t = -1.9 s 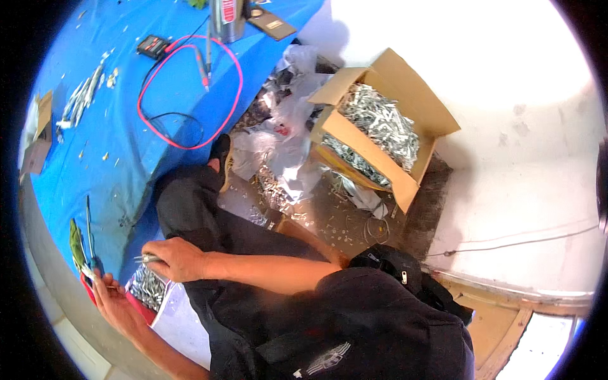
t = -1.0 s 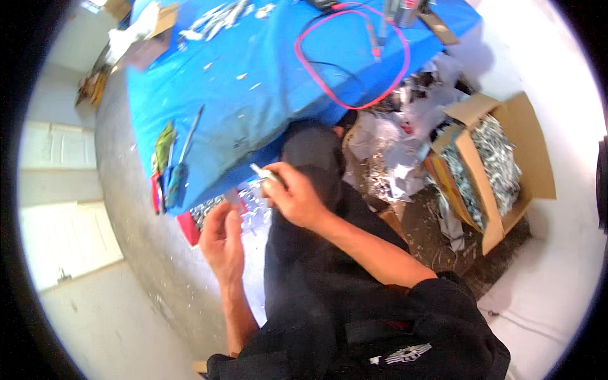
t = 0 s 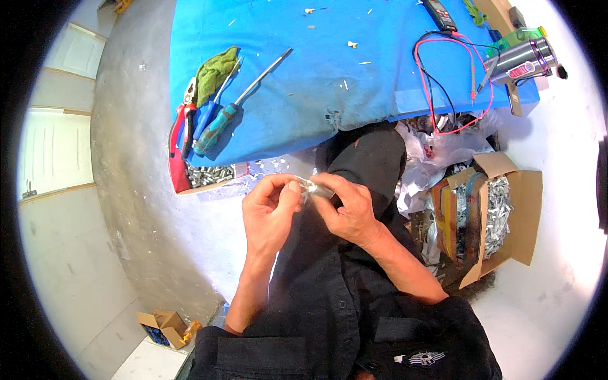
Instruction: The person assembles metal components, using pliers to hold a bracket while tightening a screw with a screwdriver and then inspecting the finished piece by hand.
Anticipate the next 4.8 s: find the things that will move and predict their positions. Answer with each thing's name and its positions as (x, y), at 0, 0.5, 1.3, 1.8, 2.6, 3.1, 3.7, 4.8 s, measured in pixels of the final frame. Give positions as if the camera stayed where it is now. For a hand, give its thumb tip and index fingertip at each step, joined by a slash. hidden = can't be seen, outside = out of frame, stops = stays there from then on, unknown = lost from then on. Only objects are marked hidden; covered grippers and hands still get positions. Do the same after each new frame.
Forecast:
small silver metal cylinder with pins: (319, 190) (317, 180) (323, 103) (327, 105) (330, 107) (329, 107) (328, 107) (331, 99)
large teal-handled screwdriver: (226, 114) (226, 114) (226, 114) (226, 114) (212, 104) (227, 107) (228, 95) (274, 35)
left hand: (293, 184)/(297, 182) (293, 174)/(295, 169) (215, 146)/(211, 138) (200, 143)/(190, 132) (189, 135)/(168, 117) (200, 113)/(176, 102) (203, 87)/(183, 89) (315, 20)/(285, 26)
right hand: (313, 195)/(316, 178) (312, 184)/(314, 167) (324, 109)/(325, 97) (327, 112)/(330, 99) (329, 108)/(330, 99) (326, 111)/(329, 100) (326, 110)/(329, 102) (316, 105)/(321, 66)

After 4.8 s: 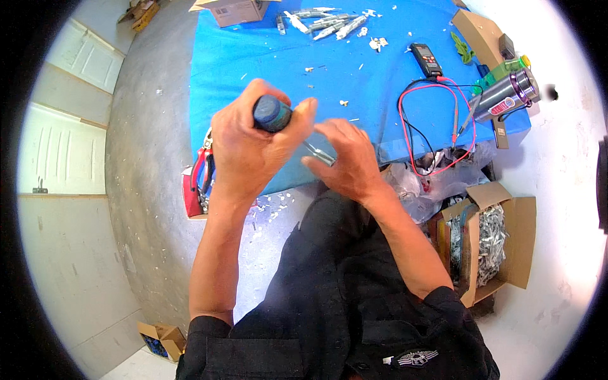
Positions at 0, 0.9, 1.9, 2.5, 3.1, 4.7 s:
large teal-handled screwdriver: (275, 116) (312, 102) (312, 98) (305, 100) (293, 114) (302, 111)
red and black pliers: (205, 155) (205, 155) (198, 159) (132, 152) (256, 116) (267, 119)
left hand: (303, 106)/(282, 112) (211, 176)/(195, 160) (200, 185)/(190, 162) (122, 201)/(150, 152) (251, 195)/(225, 121) (251, 160)/(231, 114)
right hand: (310, 160)/(314, 129) (276, 107)/(280, 103) (277, 105)/(282, 105) (275, 105)/(284, 106) (267, 118)/(268, 109) (268, 117)/(268, 108)

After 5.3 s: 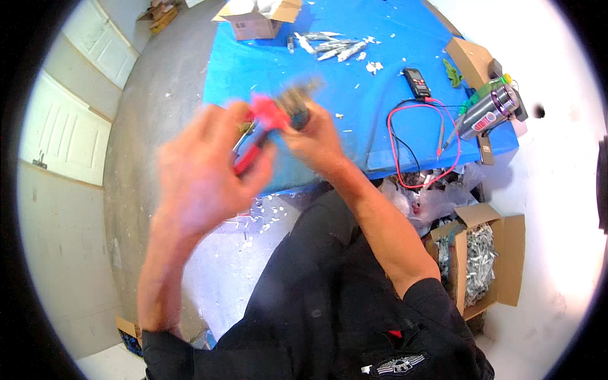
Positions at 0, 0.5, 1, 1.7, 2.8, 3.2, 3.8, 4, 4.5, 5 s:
large teal-handled screwdriver: (299, 118) (311, 101) (315, 101) (347, 101) (396, 126) (416, 138) (386, 151) (374, 136) (326, 97) (313, 122)
red and black pliers: (274, 112) (114, 20) (237, 99) (288, 164) (284, 159) (267, 143) stops
left hand: (268, 102)/(270, 63) (105, 84)/(107, 59) (232, 130)/(221, 104) (288, 181)/(276, 164) (284, 172)/(272, 158) (267, 155)/(256, 138) (301, 163)/(296, 159) (285, 155)/(281, 151) (232, 154)/(225, 147) (258, 169)/(246, 145)
right hand: (276, 110)/(284, 113) (282, 106)/(291, 106) (288, 102)/(295, 102) (316, 92)/(317, 94) (381, 102)/(380, 106) (411, 113)/(406, 118) (363, 141)/(367, 144) (349, 135)/(359, 134) (326, 104)/(334, 95) (319, 152)/(328, 140)

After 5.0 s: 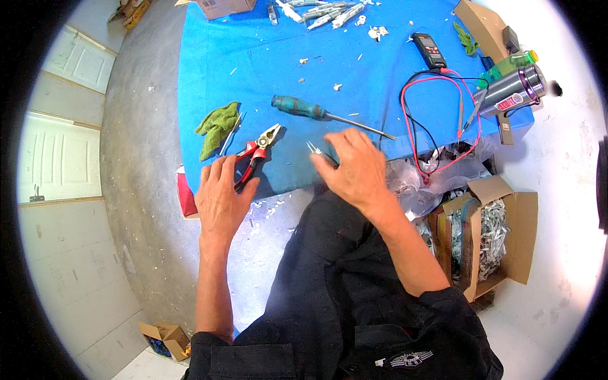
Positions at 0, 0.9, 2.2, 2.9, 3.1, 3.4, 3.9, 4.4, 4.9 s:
small silver metal cylinder with pins: (325, 158) (325, 205) (319, 218) (312, 226) (311, 226) (311, 226) (308, 225) (308, 221) (304, 226)
red and black pliers: (257, 150) (289, 236) (293, 246) (293, 244) (294, 244) (293, 243) (286, 245) (269, 242) (283, 249)
left hand: (251, 180)/(232, 156) (265, 251)/(287, 232) (304, 270)/(304, 251) (299, 264)/(289, 241) (301, 264)/(291, 243) (299, 260)/(288, 244) (285, 255)/(282, 245) (275, 258)/(268, 243) (287, 267)/(276, 241)
right hand: (320, 153)/(329, 137) (319, 208)/(323, 191) (310, 220)/(315, 204) (308, 228)/(310, 213) (308, 229)/(310, 214) (309, 227)/(311, 214) (307, 228)/(308, 215) (316, 218)/(301, 214) (310, 222)/(298, 218)

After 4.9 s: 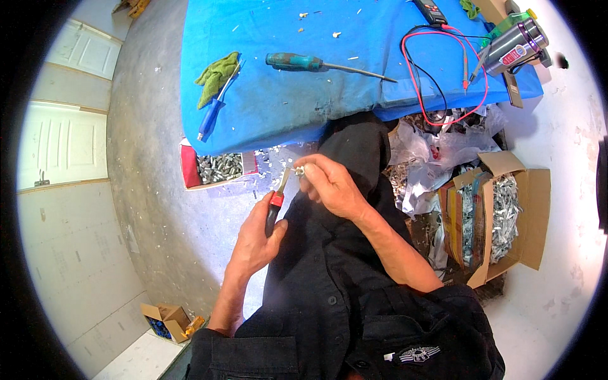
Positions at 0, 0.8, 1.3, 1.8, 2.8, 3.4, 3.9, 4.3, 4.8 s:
small silver metal cylinder with pins: (300, 171) (300, 173) (304, 180) (304, 178) (307, 177) (306, 179) (313, 176) (318, 170) (328, 172)
red and black pliers: (277, 199) (278, 201) (274, 203) (273, 205) (273, 206) (282, 213) (269, 205) (266, 199) (234, 140)
left hand: (283, 223)/(272, 195) (280, 220)/(275, 197) (275, 217)/(272, 204) (277, 221)/(273, 208) (273, 223)/(269, 204) (289, 232)/(285, 216) (274, 227)/(267, 205) (275, 219)/(268, 203) (246, 160)/(227, 144)
right hand: (308, 167)/(295, 166) (307, 171)/(295, 168) (299, 188)/(304, 169) (299, 185)/(300, 173) (301, 185)/(303, 171) (300, 186)/(305, 172) (305, 185)/(310, 169) (318, 181)/(309, 162) (322, 180)/(324, 169)

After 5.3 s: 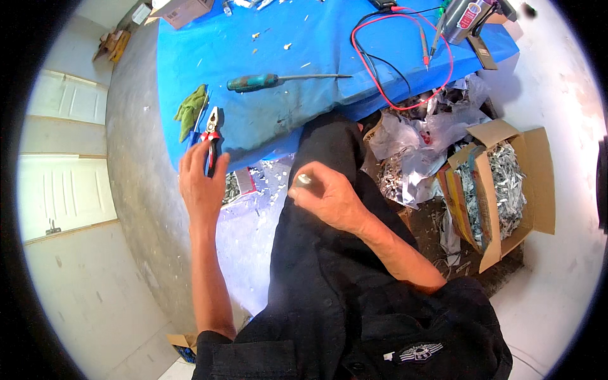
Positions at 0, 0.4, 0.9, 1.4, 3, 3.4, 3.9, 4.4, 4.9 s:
small silver metal cylinder with pins: (305, 180) (291, 191) (292, 203) (291, 206) hidden hidden hidden hidden hidden
left hand: (225, 158)/(209, 143) (280, 202)/(279, 192) (277, 203)/(276, 201) (277, 207)/(276, 204) (242, 205)/(245, 205) (249, 213)/(253, 214) (259, 199)/(256, 196) (174, 144)/(173, 143) (177, 119)/(176, 121)
right hand: (293, 191)/(293, 183) (289, 204)/(287, 199) (290, 214)/(293, 206) (291, 217)/(294, 210) (289, 221)/(282, 196) (290, 211)/(286, 196) (290, 204)/(287, 195) (287, 206)/(286, 197) (259, 70)/(263, 66)

